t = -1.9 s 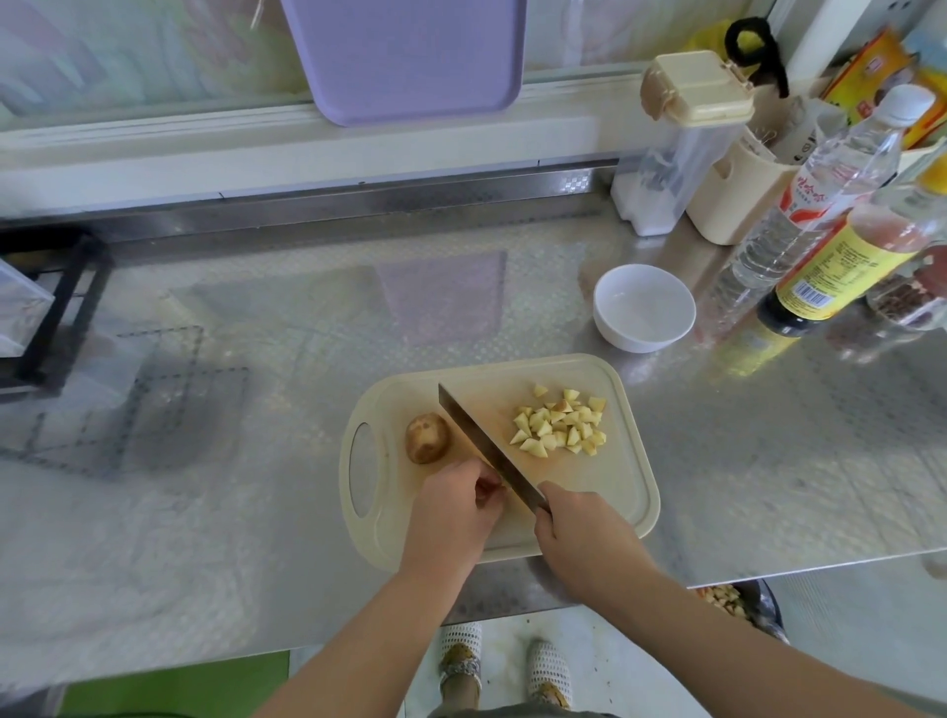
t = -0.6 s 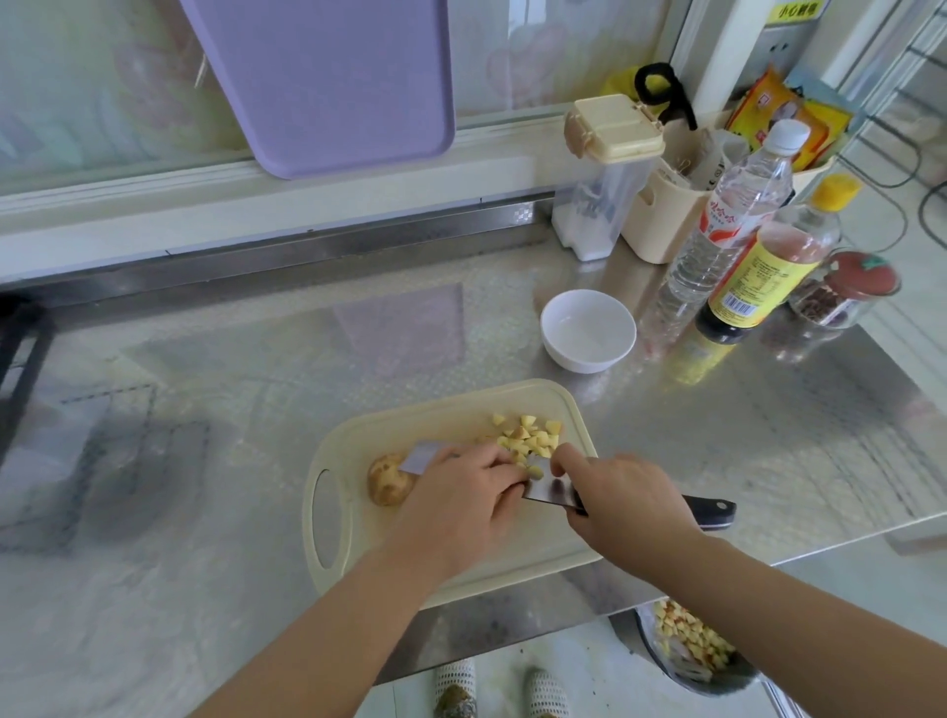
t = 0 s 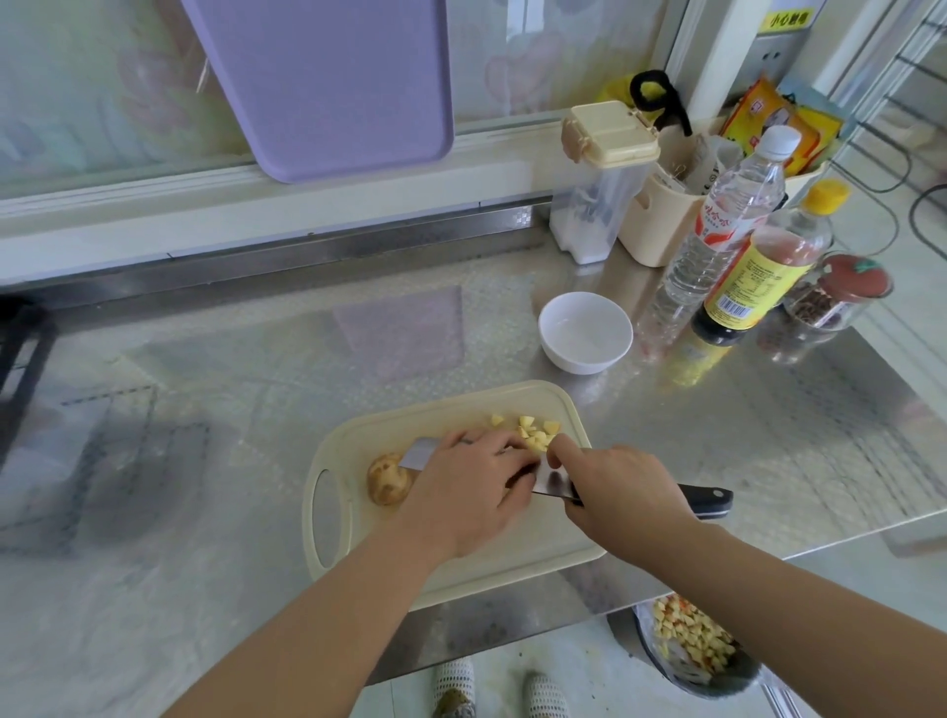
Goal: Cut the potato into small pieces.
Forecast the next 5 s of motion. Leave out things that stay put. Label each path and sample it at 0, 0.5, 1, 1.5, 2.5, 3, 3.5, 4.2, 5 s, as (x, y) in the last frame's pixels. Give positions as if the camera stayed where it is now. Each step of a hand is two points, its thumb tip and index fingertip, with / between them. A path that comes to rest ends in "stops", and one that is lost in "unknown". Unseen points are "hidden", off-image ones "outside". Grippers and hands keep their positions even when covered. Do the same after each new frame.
kitchen knife with black handle: (550, 480) (526, 459) (454, 485) (484, 461) (447, 479) (434, 463) (441, 465) (483, 453) (507, 415)
brown-skinned potato: (388, 478) (387, 478) (387, 479) (408, 481) (418, 480) (414, 477) (366, 461) (360, 462) (352, 464)
potato wedge: hidden hidden hidden hidden hidden hidden hidden (446, 430) (426, 464)
left hand: (532, 474)/(544, 461) (426, 412)/(438, 390) (404, 495)/(384, 451) (426, 491)/(412, 455) (428, 483)/(417, 471) (437, 490)/(420, 463) (393, 474)/(366, 446) (451, 437)/(451, 383) (441, 478)/(440, 438)
right hand: (563, 486)/(555, 467) (547, 486)/(542, 465) (469, 513)/(467, 514) (499, 492)/(496, 498) (467, 505)/(469, 518) (453, 491)/(455, 504) (463, 487)/(465, 499) (515, 460)/(495, 448) (514, 441)/(512, 444)

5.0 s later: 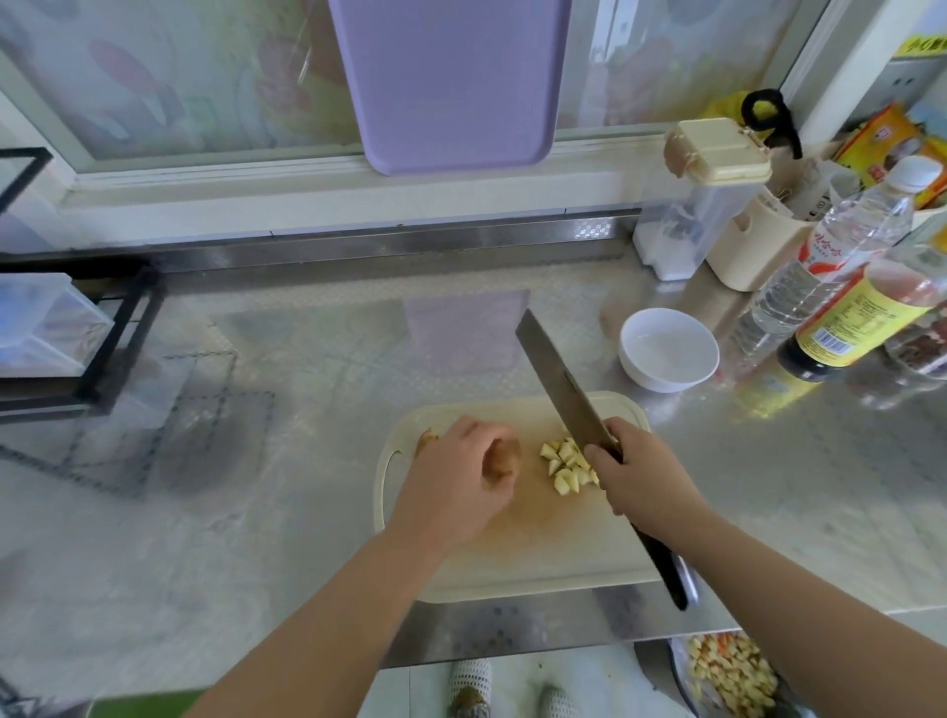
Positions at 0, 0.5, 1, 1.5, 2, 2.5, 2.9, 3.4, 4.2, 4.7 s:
kitchen knife with black handle: (583, 422) (546, 466) (527, 489) (515, 484) (519, 483) (569, 425) (573, 448) (554, 479) (533, 479) (552, 472)
potato wedge: (500, 459) (504, 489) (501, 492) (499, 490) (477, 497) (516, 486) (516, 493) (513, 481) stops
left hand: (514, 474)/(516, 435) (510, 496)/(496, 465) (505, 495)/(497, 479) (505, 497)/(495, 484) (498, 506)/(479, 483) (506, 479)/(529, 457) (517, 485)/(507, 489) (513, 488)/(500, 480) (521, 482)/(502, 474) (514, 494)/(509, 465)
right hand: (588, 449)/(585, 451) (560, 492)/(564, 511) (542, 520)/(541, 530) (532, 522)/(527, 524) (535, 512)/(538, 526) (585, 458)/(582, 474) (589, 481)/(587, 496) (573, 510)/(572, 522) (557, 514)/(555, 515) (570, 498)/(573, 515)

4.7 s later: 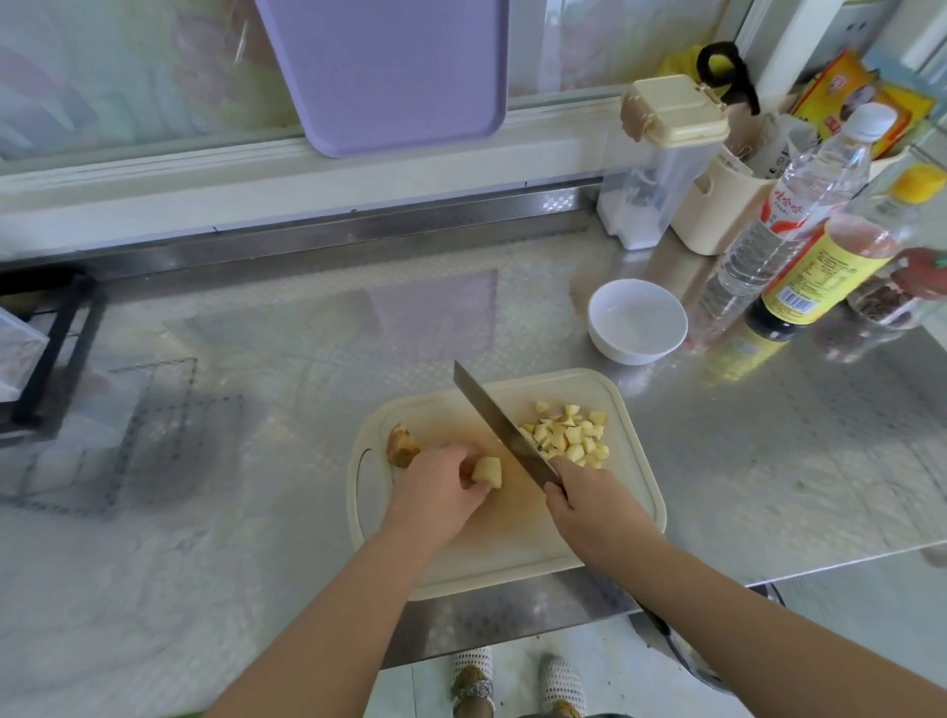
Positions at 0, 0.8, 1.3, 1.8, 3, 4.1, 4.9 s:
kitchen knife with black handle: (528, 456) (524, 470) (508, 460) (526, 459) (527, 455) (520, 481) (523, 462)
potato wedge: (487, 472) (497, 477) (497, 478) (494, 481) (494, 486) stops
left hand: (492, 482)/(485, 453) (495, 478)/(491, 465) (496, 479)/(492, 474) (501, 487)/(492, 475) (498, 492)/(491, 481) (505, 494)/(491, 483) (506, 500)/(490, 477)
right hand: (548, 480)/(552, 497) (549, 492)/(555, 510) (529, 481)/(529, 491) (550, 488)/(555, 507) (542, 480)/(543, 494) (543, 511)/(549, 536) (544, 488)/(548, 507)

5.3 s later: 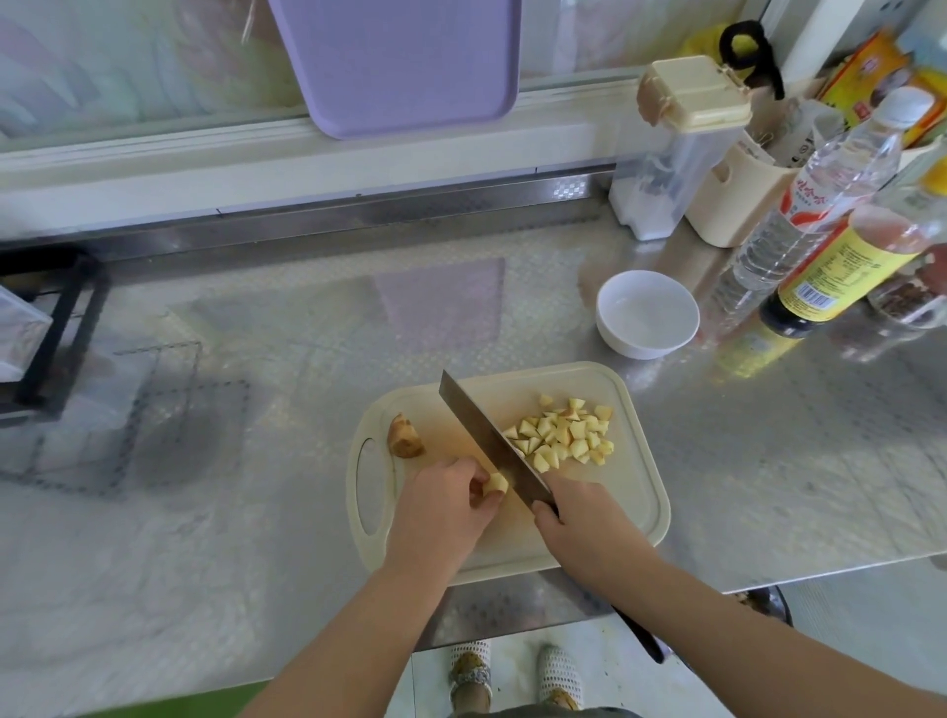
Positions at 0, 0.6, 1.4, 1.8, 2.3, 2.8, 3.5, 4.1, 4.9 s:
left hand: (504, 492)/(493, 485) (500, 485)/(487, 483) (495, 485)/(492, 471) (490, 502)/(486, 499) (492, 517)/(483, 499) (489, 507)/(477, 497) (497, 518)/(490, 506) (497, 505)/(486, 507) (495, 502)/(484, 504)
right hand: (537, 499)/(542, 515) (522, 495)/(517, 499) (546, 481)/(549, 501) (550, 487)/(552, 508) (550, 490)/(553, 510) (547, 500)/(552, 521) (549, 506)/(554, 527) (542, 523)/(549, 545) (525, 505)/(522, 514)

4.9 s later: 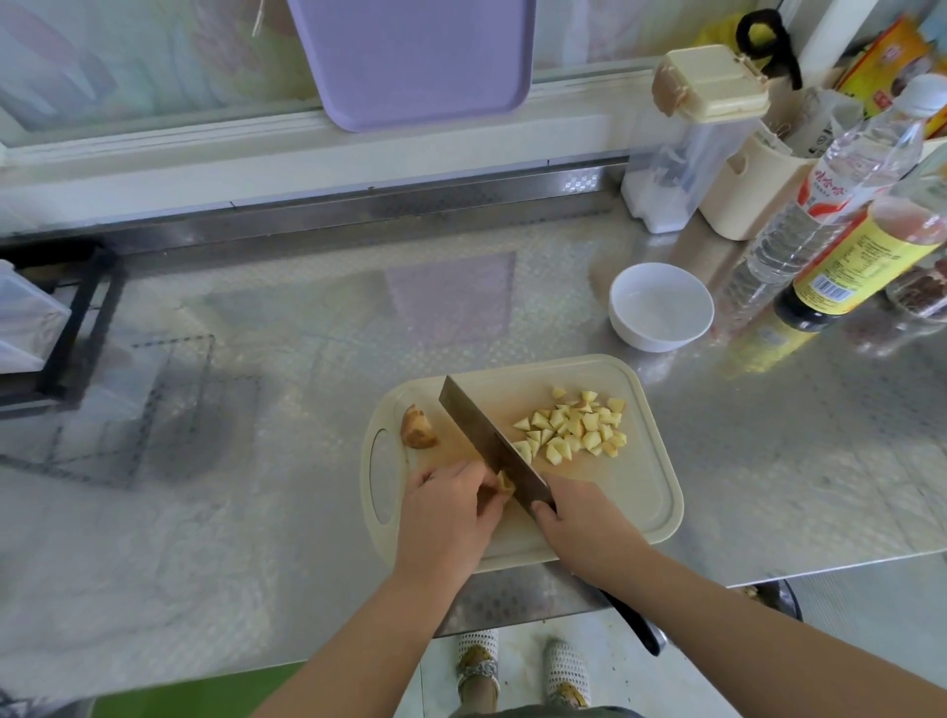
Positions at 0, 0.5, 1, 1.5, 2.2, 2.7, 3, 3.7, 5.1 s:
kitchen knife with black handle: (513, 468) (540, 452) (531, 464) (524, 470) (536, 448) (521, 467) (518, 467) (538, 448) (537, 436)
left hand: (508, 493)/(497, 495) (522, 481)/(508, 457) (508, 487)/(497, 471) (509, 487)/(500, 476) (502, 481)/(496, 467) (516, 484)/(498, 475) (513, 485)/(497, 475) (512, 482)/(502, 467) (518, 470)/(506, 467)
right hand: (537, 496)/(534, 506) (562, 483)/(564, 501) (558, 496)/(562, 515) (547, 502)/(552, 521) (560, 480)/(565, 495) (548, 498)/(549, 506) (546, 497)/(547, 505) (563, 478)/(569, 496) (560, 468)/(564, 479)

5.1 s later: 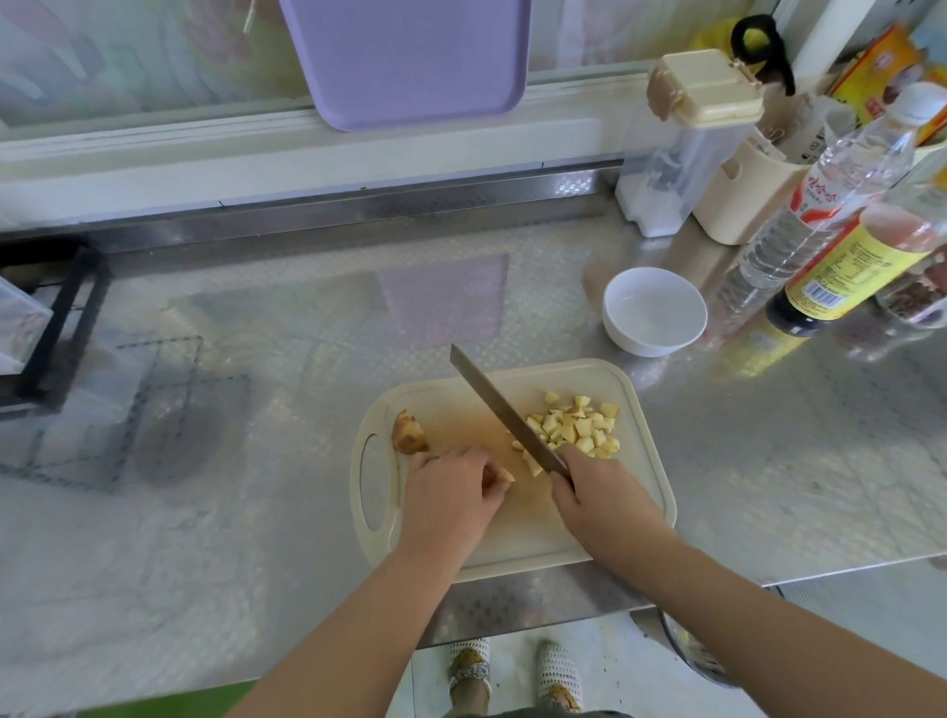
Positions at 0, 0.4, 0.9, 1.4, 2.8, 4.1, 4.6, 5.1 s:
kitchen knife with black handle: (530, 441) (571, 419) (583, 462) (584, 459) (534, 452) (518, 468) (531, 447) (527, 460)
potato wedge: (505, 475) (514, 452) hidden hidden hidden hidden hidden hidden
left hand: (510, 476)/(498, 473) (521, 451)/(512, 438) (562, 453)/(576, 444) (554, 407)/(582, 397) (491, 503)/(477, 464) (510, 482)/(491, 477) (502, 479)/(483, 469) (498, 482)/(480, 477)
right hand: (553, 474)/(557, 484) (593, 453)/(587, 433) (609, 481)/(609, 461) (611, 475)/(609, 462) (554, 484)/(551, 479) (546, 500)/(548, 509) (553, 479)/(553, 499) (553, 489)/(554, 509)

